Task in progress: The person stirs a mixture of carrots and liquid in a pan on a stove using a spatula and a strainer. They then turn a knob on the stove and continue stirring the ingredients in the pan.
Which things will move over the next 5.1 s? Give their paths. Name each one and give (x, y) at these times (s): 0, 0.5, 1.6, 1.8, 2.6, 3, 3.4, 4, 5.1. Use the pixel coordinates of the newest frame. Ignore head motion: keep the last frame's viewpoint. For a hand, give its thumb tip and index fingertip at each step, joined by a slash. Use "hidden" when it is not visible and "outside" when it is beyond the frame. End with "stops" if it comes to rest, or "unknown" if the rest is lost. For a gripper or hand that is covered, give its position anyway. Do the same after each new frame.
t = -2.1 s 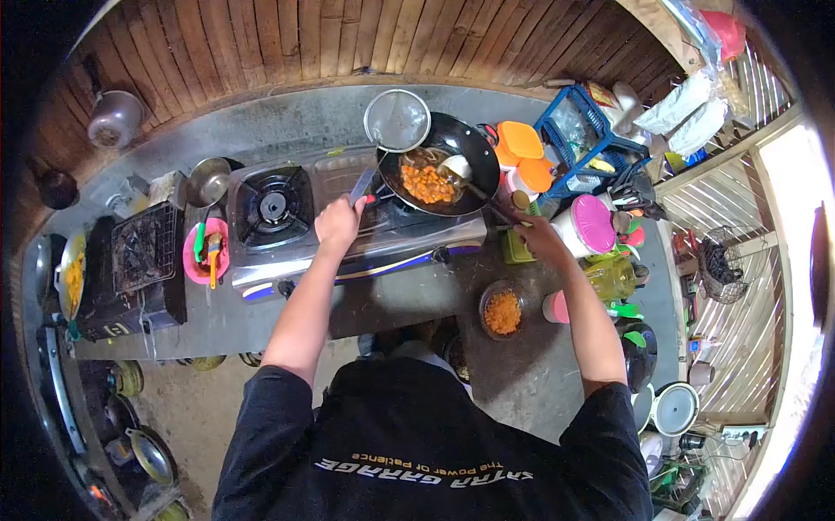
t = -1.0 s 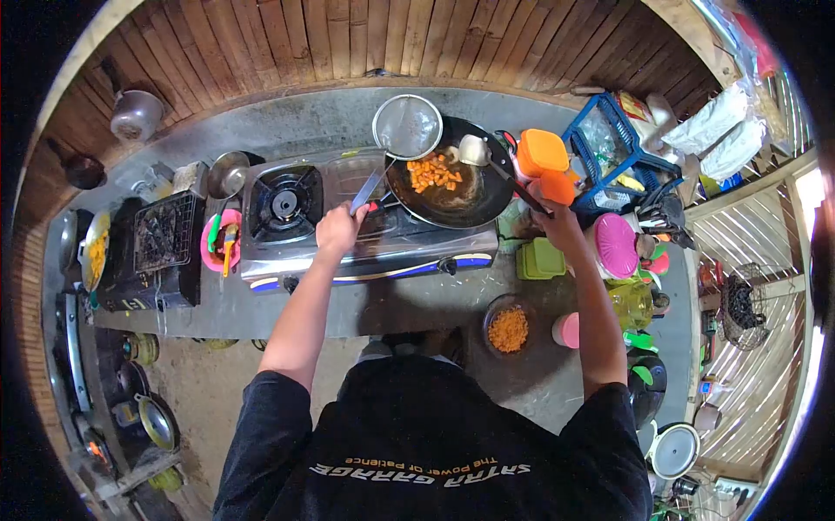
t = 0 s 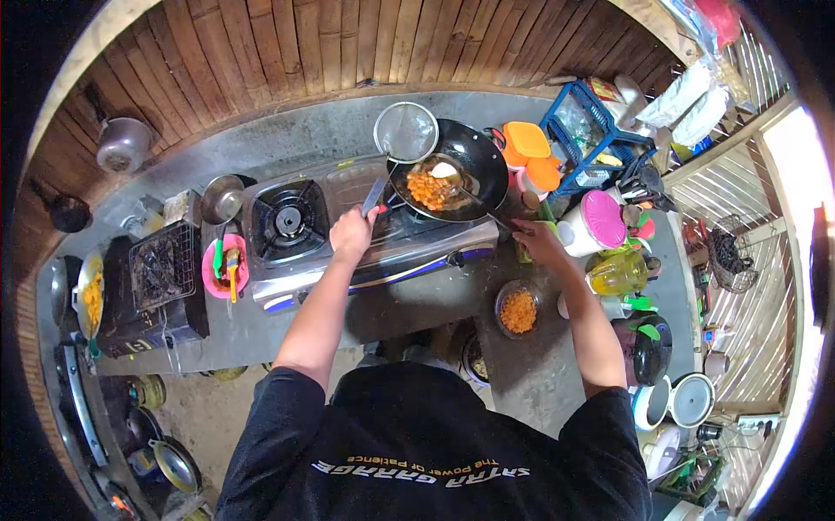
metal spatula with dark wooden handle: (480, 203) (475, 186) (506, 180) (490, 175) (501, 191) (508, 185) (495, 206) (486, 203) (503, 173)
right hand: (516, 236)/(516, 224) (496, 218)/(496, 212) (539, 212)/(537, 194) (515, 202)/(511, 190) (525, 219)/(524, 204) (546, 215)/(542, 200) (535, 231)/(531, 218) (532, 235)/(515, 219) (532, 203)/(532, 185)

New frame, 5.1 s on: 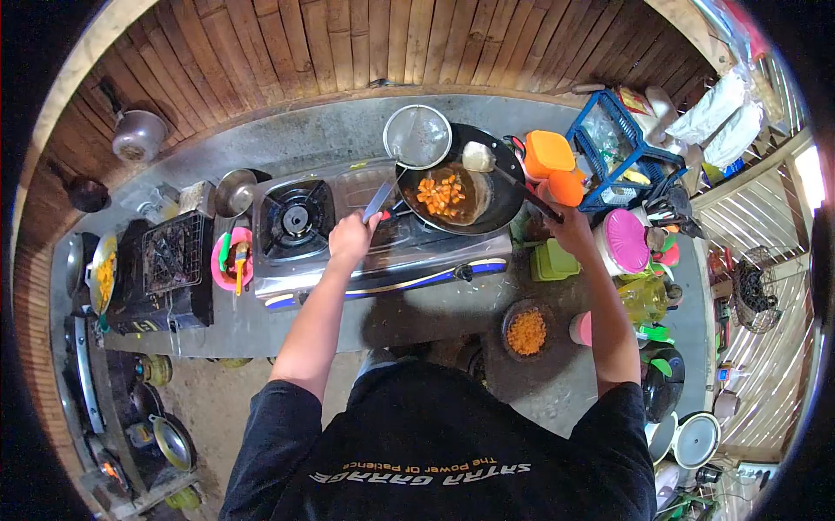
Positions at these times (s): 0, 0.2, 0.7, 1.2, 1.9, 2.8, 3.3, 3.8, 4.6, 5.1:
metal spatula with dark wooden handle: (517, 185) (508, 197) (527, 187) (525, 195) (533, 193) (521, 207) (521, 203) (516, 201) (501, 206) (500, 217)
right hand: (546, 220)/(548, 200) (537, 230)/(538, 211) (555, 228)/(559, 194) (558, 233)/(557, 214) (566, 224)/(563, 193) (568, 233)/(564, 222) (568, 227)/(559, 188) (558, 226)/(558, 206) (552, 239)/(544, 217) (558, 253)/(538, 234)

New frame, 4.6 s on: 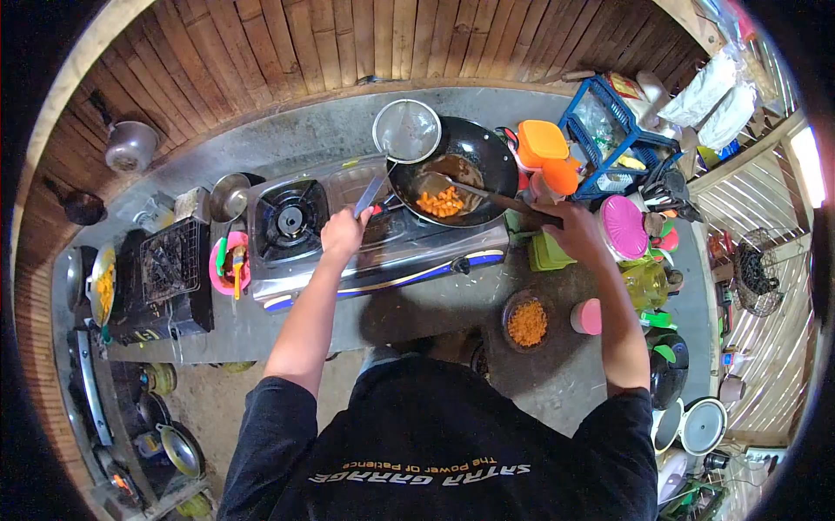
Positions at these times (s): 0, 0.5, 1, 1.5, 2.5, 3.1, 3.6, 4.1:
metal spatula with dark wooden handle: (493, 197) (493, 207) (523, 173) (478, 187) (512, 180) (491, 198) (480, 193) (517, 190)
right hand: (547, 227)/(537, 206) (554, 242)/(532, 223) (553, 201)/(549, 185) (517, 215)/(513, 197) (548, 220)/(546, 197) (532, 229)/(529, 210) (511, 222)/(508, 209) (547, 226)/(547, 211)

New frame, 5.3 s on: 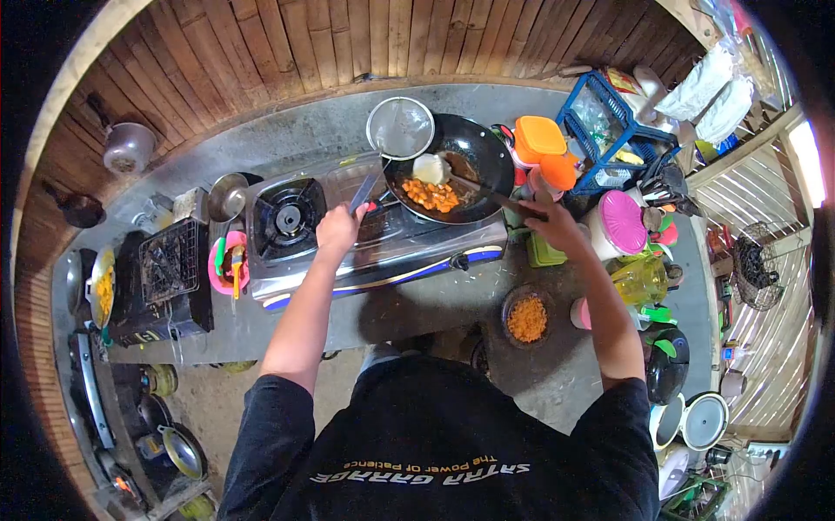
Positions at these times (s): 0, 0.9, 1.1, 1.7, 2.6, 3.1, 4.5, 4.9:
metal spatula with dark wooden handle: (485, 191) (514, 208) (516, 217) (513, 171) (504, 199) (493, 202) (507, 216) (490, 182)
right hand: (525, 222)/(522, 205) (578, 241)/(559, 216) (582, 250)/(558, 228) (549, 205)/(546, 183) (568, 229)/(554, 206) (546, 241)/(529, 220) (567, 245)/(548, 230) (533, 224)/(525, 202)

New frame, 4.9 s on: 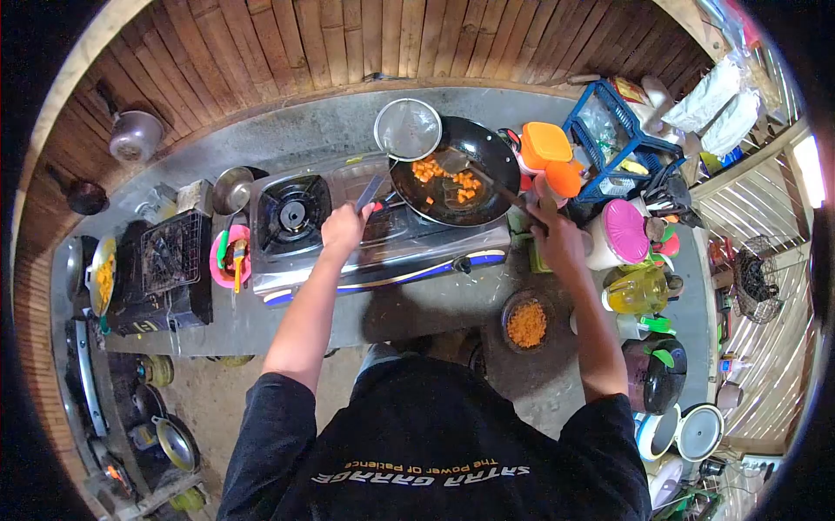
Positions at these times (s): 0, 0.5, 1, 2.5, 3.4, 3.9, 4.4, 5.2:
metal spatula with dark wooden handle: (496, 186) (508, 202) (501, 174) (528, 192) (479, 182) (528, 213) (502, 188) (488, 189)
right hand: (537, 230)/(531, 207) (544, 229)/(542, 213) (529, 199)/(531, 183) (562, 224)/(557, 208) (516, 202)/(514, 185) (588, 248)/(577, 223) (545, 228)/(536, 207) (531, 214)/(528, 198)

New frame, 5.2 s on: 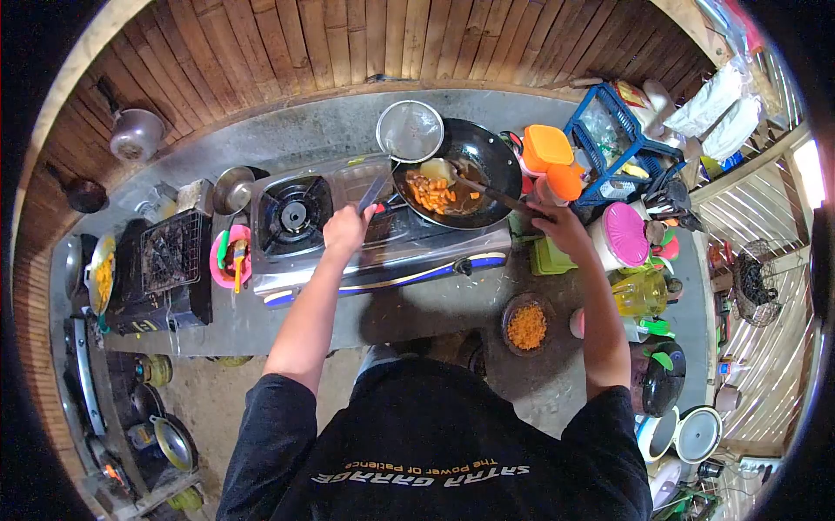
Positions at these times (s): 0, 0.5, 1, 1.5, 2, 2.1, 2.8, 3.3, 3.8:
metal spatula with dark wooden handle: (491, 191) (506, 197) (520, 223) (495, 199) (495, 180) (484, 183) (510, 190) (519, 214) (536, 180)
right hand: (533, 217)/(530, 201) (539, 231)/(539, 217) (578, 260)/(567, 234) (537, 245)/(528, 225) (520, 204)/(526, 190) (514, 212)/(513, 203) (543, 218)/(540, 206) (568, 240)/(563, 222) (567, 219)/(570, 199)

